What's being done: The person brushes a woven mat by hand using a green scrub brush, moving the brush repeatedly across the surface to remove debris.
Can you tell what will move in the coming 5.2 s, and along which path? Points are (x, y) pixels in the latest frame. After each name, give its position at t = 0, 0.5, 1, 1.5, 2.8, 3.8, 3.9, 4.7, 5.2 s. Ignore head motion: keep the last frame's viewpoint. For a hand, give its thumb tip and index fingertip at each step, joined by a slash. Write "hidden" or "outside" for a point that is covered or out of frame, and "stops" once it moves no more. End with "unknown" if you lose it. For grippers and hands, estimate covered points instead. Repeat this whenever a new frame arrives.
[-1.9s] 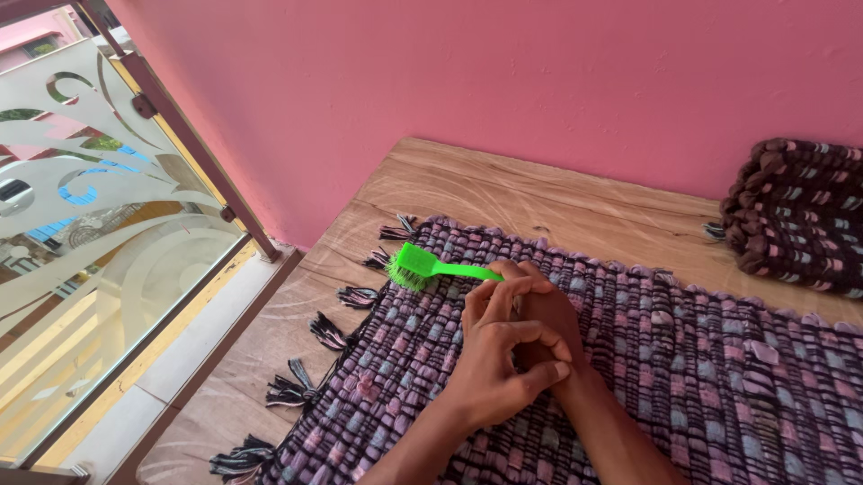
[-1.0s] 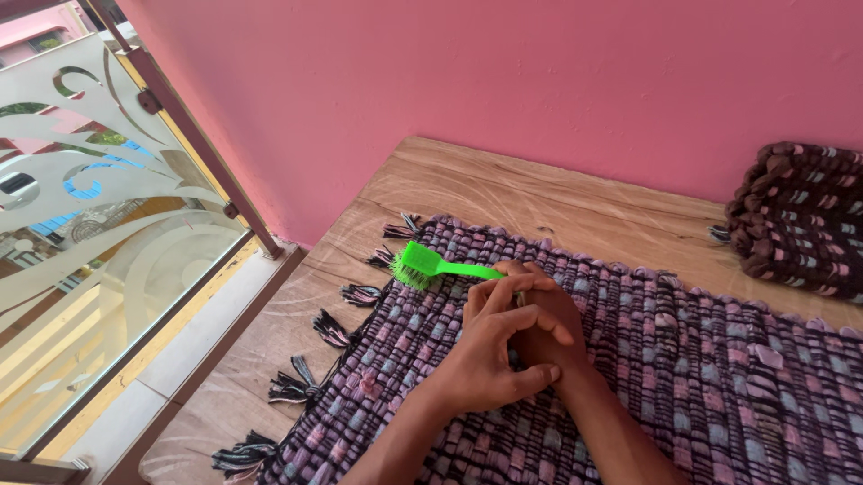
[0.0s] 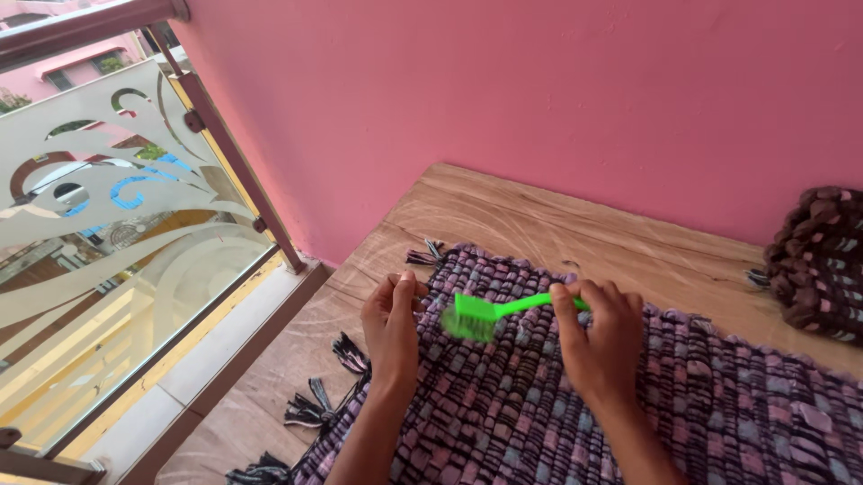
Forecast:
green scrub brush: (519, 304) (513, 329) (525, 311) (559, 289) (500, 315) (524, 301) (527, 304) (533, 297) (558, 281)
left hand: (406, 274)/(419, 300) (430, 282)/(439, 287) (475, 316)/(475, 300) (467, 316)/(467, 302) (468, 311)/(460, 292) (470, 323)/(453, 282) (472, 326)/(457, 283) stops
right hand: (551, 291)/(561, 296) (508, 328)/(539, 316) (520, 313)/(556, 303) (558, 291)/(596, 294) (509, 325)/(533, 317) (532, 309)/(561, 301) (535, 306)/(565, 300) (540, 300)/(571, 293) (563, 293)/(592, 294)

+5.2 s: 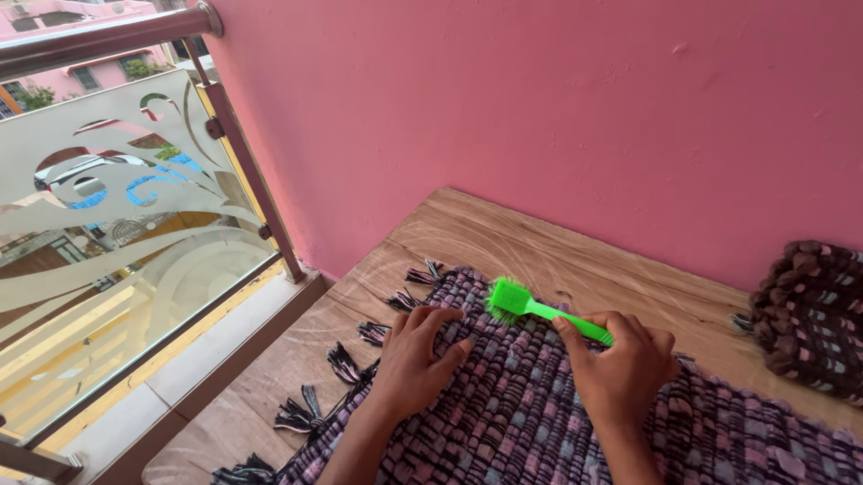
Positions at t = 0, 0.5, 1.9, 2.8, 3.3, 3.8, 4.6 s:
green scrub brush: (552, 314) (563, 312) (506, 338) (473, 344) (490, 332) (548, 305) (488, 323)
left hand: (468, 345)/(457, 313) (446, 329)/(440, 313) (403, 293)/(425, 308) (403, 295)/(423, 301) (418, 302)/(424, 298) (428, 306)/(426, 307) (417, 304)/(420, 296)
right hand: (555, 326)/(584, 329) (566, 324)/(594, 325) (506, 348)/(533, 344) (499, 354)/(506, 342) (510, 343)/(524, 336) (558, 320)/(580, 328) (524, 342)/(518, 322)

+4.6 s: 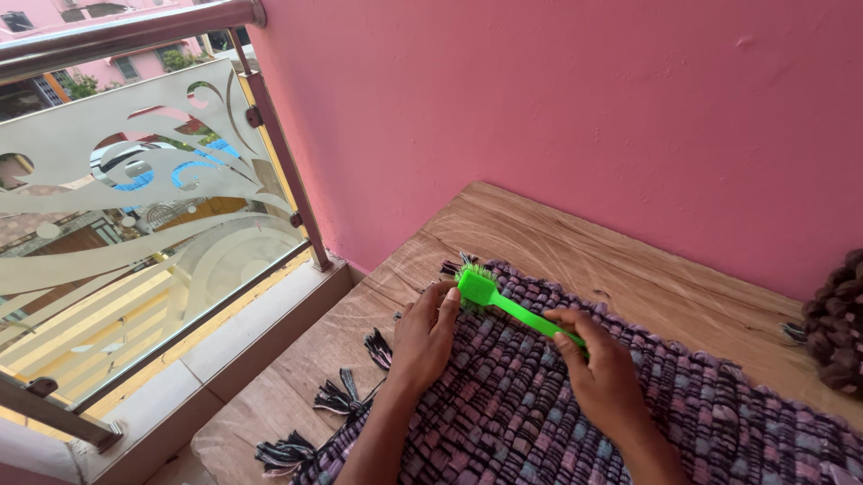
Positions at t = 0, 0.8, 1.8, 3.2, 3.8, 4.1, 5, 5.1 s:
green scrub brush: (520, 314) (565, 289) (468, 388) outside (451, 417) (439, 446) outside outside
left hand: (453, 292)/(454, 285) (425, 284)/(444, 281) (353, 309)/(402, 316) (298, 336)/(352, 340) (318, 363)/(367, 369) (328, 370)/(376, 375) (335, 384)/(376, 392) (341, 386)/(375, 391)
right hand: (557, 334)/(551, 315) (585, 315)/(591, 303) (484, 412)/(490, 392) outside (474, 444)/(477, 427) (445, 471)/(454, 443) outside outside

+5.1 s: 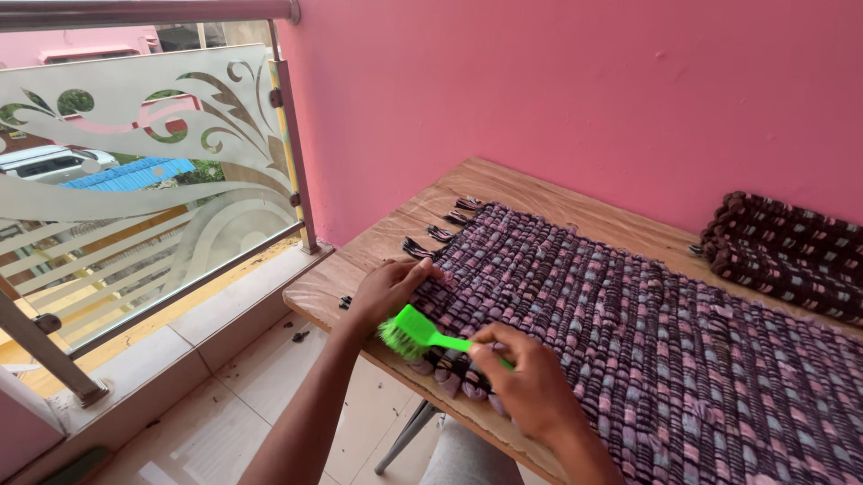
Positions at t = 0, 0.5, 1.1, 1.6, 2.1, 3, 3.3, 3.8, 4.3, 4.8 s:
green scrub brush: (457, 345) (530, 292) (513, 316) (501, 337) (514, 328) (552, 306) (544, 317) (537, 334) (531, 341) (523, 359)
left hand: (426, 261)/(439, 279) (441, 286)/(443, 278) (454, 284)/(456, 265) (452, 289)/(456, 277) (458, 291)/(458, 276) (485, 285)/(493, 264) (484, 287)/(491, 270) (483, 280)/(491, 271) (490, 284)/(491, 272) (493, 300)/(492, 275)
right hand: (479, 345)/(476, 347) (537, 310)/(543, 296) (516, 323)/(509, 307) (489, 340)/(495, 331) (512, 332)/(506, 325) (543, 310)/(544, 297) (538, 323)/(535, 311) (529, 336)/(526, 324) (526, 340)/(521, 333) (516, 361)/(515, 354)

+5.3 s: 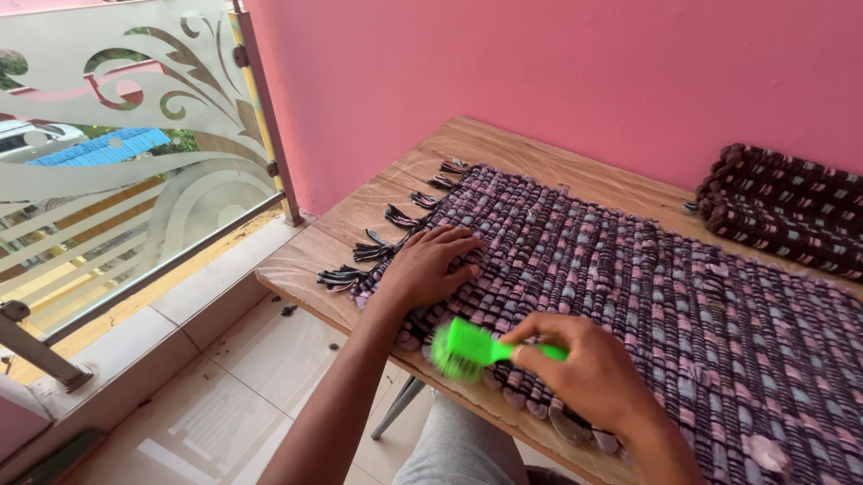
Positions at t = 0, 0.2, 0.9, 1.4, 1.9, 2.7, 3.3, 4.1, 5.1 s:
green scrub brush: (519, 352) (563, 291) (563, 286) (547, 313) (534, 337) (614, 300) (587, 309) (579, 337) (627, 311)
left hand: (475, 270)/(479, 237) (468, 270)/(486, 245) (492, 257)/(501, 237) (492, 265)/(504, 243) (492, 265)/(504, 242) (511, 288)/(526, 256) (516, 276)/(540, 257) (534, 283)/(540, 259) (546, 281)/(551, 267)
right hand: (514, 344)/(507, 336) (559, 299)/(561, 288) (549, 288)/(551, 274) (527, 315)/(526, 306) (512, 338)/(511, 327) (602, 304)/(599, 283) (567, 311)/(566, 296) (553, 342)/(553, 329) (625, 319)/(620, 293)

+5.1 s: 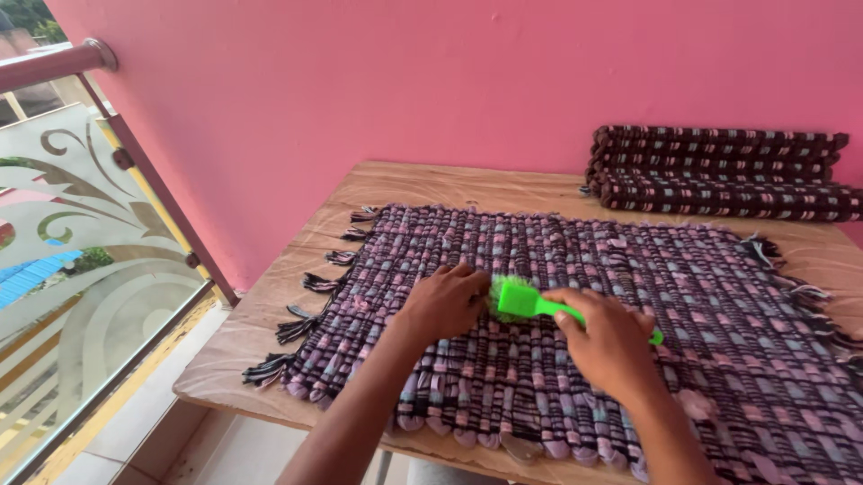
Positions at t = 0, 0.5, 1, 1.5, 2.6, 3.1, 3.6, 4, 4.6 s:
green scrub brush: (560, 310) (558, 321) (557, 331) (559, 347) (604, 328) (601, 316) (596, 334) (594, 348) (592, 375)
left hand: (482, 302)/(484, 286) (504, 280)/(489, 273) (509, 293)/(484, 274) (515, 311)/(493, 277) (520, 316)/(518, 270) (519, 304)/(529, 276) (523, 284)/(530, 289) stops
right hand: (559, 318)/(550, 294) (540, 330)/(539, 312) (543, 344)/(533, 329) (543, 361)/(534, 343) (601, 339)/(581, 324) (599, 325)/(579, 298) (570, 339)/(574, 330) (569, 354)/(571, 350) (560, 379)/(565, 379)

